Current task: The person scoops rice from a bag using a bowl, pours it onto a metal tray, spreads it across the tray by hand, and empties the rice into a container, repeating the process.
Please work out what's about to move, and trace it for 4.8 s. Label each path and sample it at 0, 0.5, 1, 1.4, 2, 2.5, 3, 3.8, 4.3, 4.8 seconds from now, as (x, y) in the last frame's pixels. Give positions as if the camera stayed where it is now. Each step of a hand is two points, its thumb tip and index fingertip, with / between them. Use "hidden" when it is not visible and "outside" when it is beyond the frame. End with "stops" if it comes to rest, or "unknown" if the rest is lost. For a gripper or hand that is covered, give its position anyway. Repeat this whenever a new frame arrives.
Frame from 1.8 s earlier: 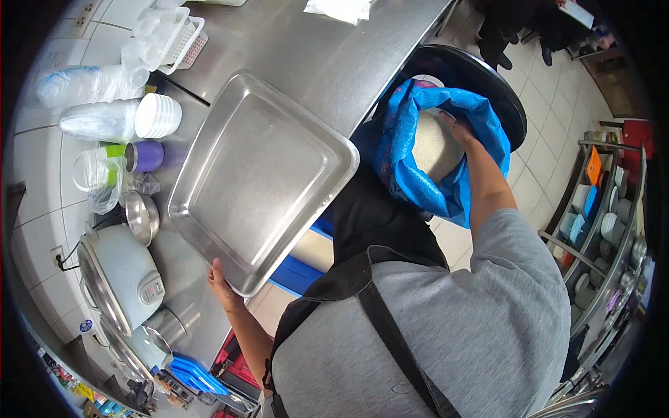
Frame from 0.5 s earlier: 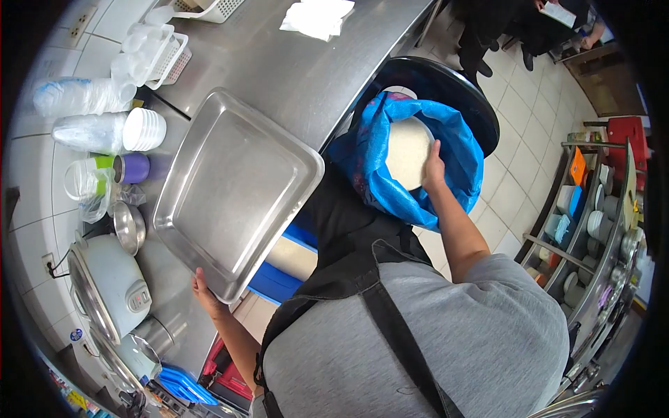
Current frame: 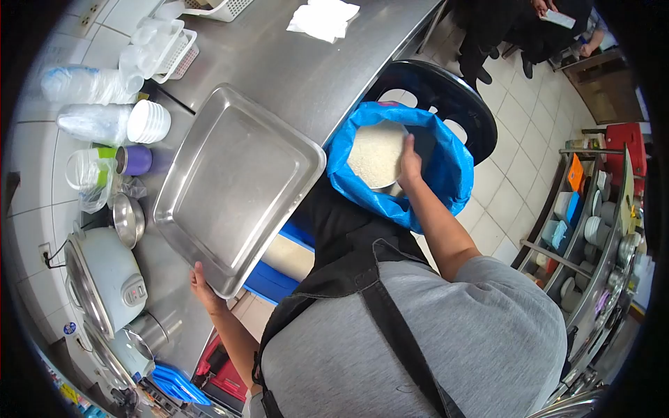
rectangular metal tray: (236, 188) (234, 193) (231, 199) (229, 201) (229, 201) (209, 215) (199, 241) stops
large white bowl: (379, 156) (412, 167) (413, 160) (413, 165) (418, 156) (325, 108) (235, 145) (164, 178) (167, 182) (165, 218)
left hand: (198, 264)/(202, 259) (199, 265)/(202, 258) (199, 266)/(203, 272) (198, 265)/(203, 267) (192, 271)/(201, 261) (191, 278)/(198, 266) (191, 276)/(197, 270) (193, 274)/(197, 272) (196, 272)/(200, 269) (200, 221)/(165, 197)
right hand: (410, 134)/(399, 146) (454, 161)/(443, 165) (458, 159)/(441, 163) (459, 166)/(441, 162) (470, 149)/(447, 146) (356, 55)/(346, 70) (220, 95)/(237, 103) (165, 144)/(139, 150) (153, 149)/(141, 143) (145, 188)/(143, 177)

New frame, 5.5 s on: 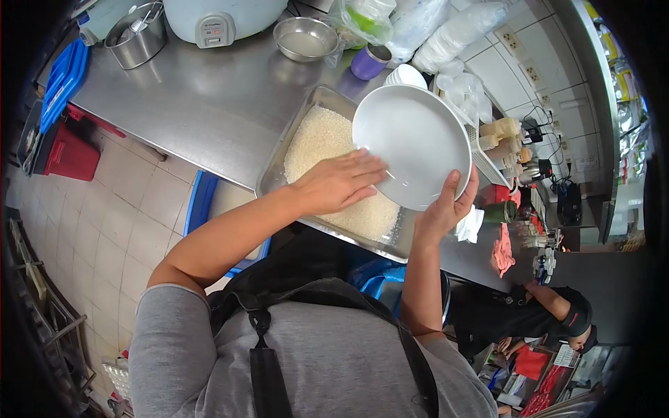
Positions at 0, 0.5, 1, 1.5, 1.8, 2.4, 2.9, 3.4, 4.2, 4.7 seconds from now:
large white bowl: (411, 146) (427, 143) (426, 147) (402, 152) (420, 152) (386, 149) (452, 195) (458, 212) (474, 203) (474, 203)
left hand: (368, 193)/(386, 163) (379, 205)/(396, 181) (369, 211)/(384, 197) (402, 167)/(413, 119) (340, 192)/(344, 164) (344, 139)/(369, 143) (352, 188)/(361, 154) (395, 207)/(408, 184) (362, 194)/(373, 174) (345, 195)/(355, 169)
right hand: (457, 170)/(464, 157) (467, 174)/(475, 160) (466, 172)/(473, 161) (440, 172)/(444, 159) (453, 174)/(456, 163) (417, 171)/(402, 155) (464, 227)/(457, 212) (460, 249)/(454, 236) (454, 245)/(466, 241) (434, 230)/(435, 224)

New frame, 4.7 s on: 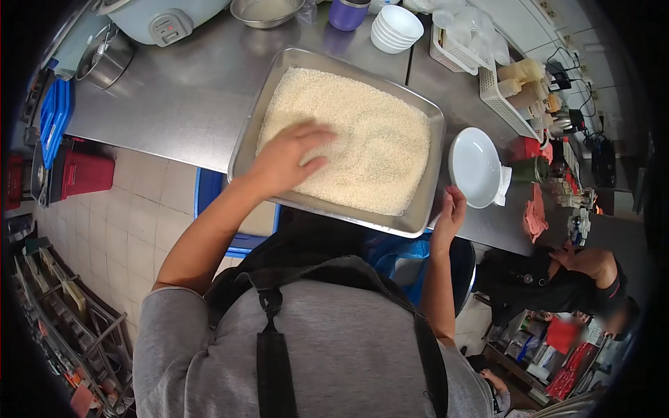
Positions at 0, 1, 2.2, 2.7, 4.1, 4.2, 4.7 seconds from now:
left hand: (325, 167)/(335, 135) (355, 115)/(353, 97) (313, 161)/(319, 131) (353, 188)/(366, 177) (416, 189)/(423, 184) (413, 188)/(420, 185) (387, 161)/(398, 158)
right hand: (449, 196)/(451, 188) (407, 217)/(421, 183) (412, 217)/(421, 187) (414, 212)/(432, 180) (412, 223)/(429, 184) stops

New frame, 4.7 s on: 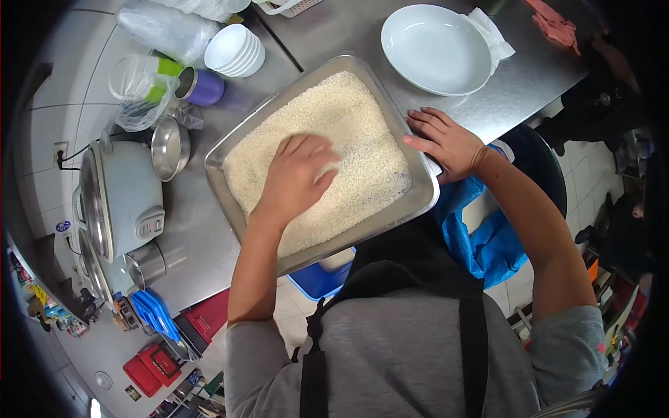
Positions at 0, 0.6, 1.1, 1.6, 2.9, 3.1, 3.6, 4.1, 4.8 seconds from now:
left hand: (330, 174)/(334, 162) (324, 174)/(326, 164) (350, 98)/(357, 87) (273, 180)/(273, 169) (281, 174)/(263, 166) (315, 169)/(305, 156) (272, 231)/(260, 205) (278, 229)/(259, 193) (335, 188)/(325, 154)

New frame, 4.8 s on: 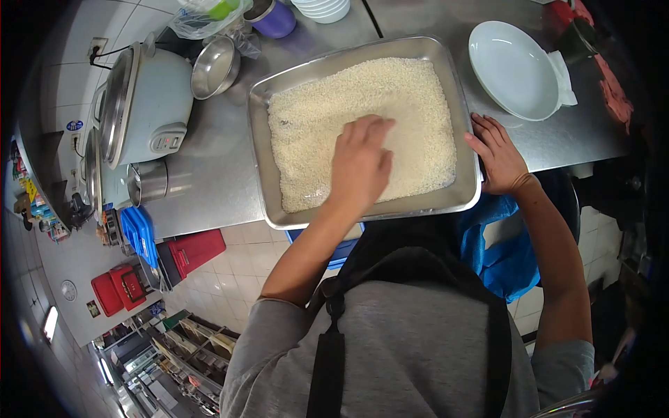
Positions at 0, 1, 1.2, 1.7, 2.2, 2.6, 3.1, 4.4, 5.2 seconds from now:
rectangular metal tray: (363, 133) (363, 133) (363, 133) (363, 133) (363, 133) (314, 180) (288, 265) (286, 250) (295, 257)
left hand: (387, 157)/(391, 120) (360, 153)/(350, 128) (407, 167)/(405, 140) (330, 179)/(340, 167) (266, 173)/(249, 159) (253, 250)/(254, 243) (279, 323)/(280, 316) (279, 288)/(265, 275) (266, 306)/(259, 291)

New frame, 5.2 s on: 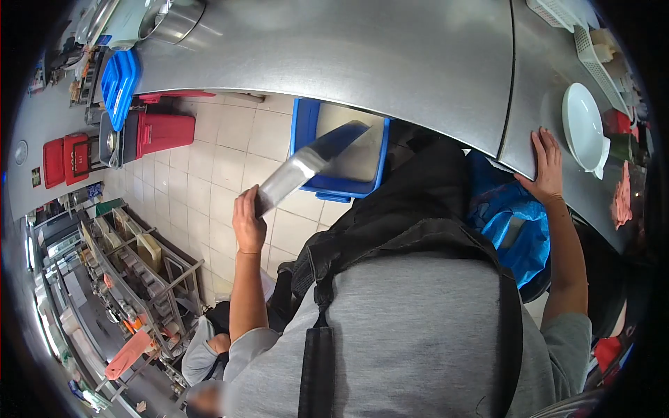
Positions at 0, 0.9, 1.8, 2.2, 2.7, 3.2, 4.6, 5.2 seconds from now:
rectangular metal tray: (310, 164) (317, 78) (415, 59) (415, 59) (410, 56) (410, 58) (402, 58) (401, 53)
large white bowl: (583, 127) (583, 127) (583, 127) (569, 250) (523, 264) (518, 245) (505, 228) (526, 219)
left hand: (253, 209)/(255, 185) (219, 131)/(218, 122) (256, 52)/(257, 46) (281, 44)/(284, 38) (300, 46)/(299, 35) (298, 46)/(298, 36) (284, 41)/(294, 38) (289, 41)/(297, 35)
right hand: (523, 174)/(535, 131) (521, 177)/(538, 135) (573, 157)/(572, 147) (570, 272)/(569, 255) (536, 277)/(544, 267) (531, 255)/(532, 251) (512, 232)/(508, 236) (523, 210)/(525, 215)

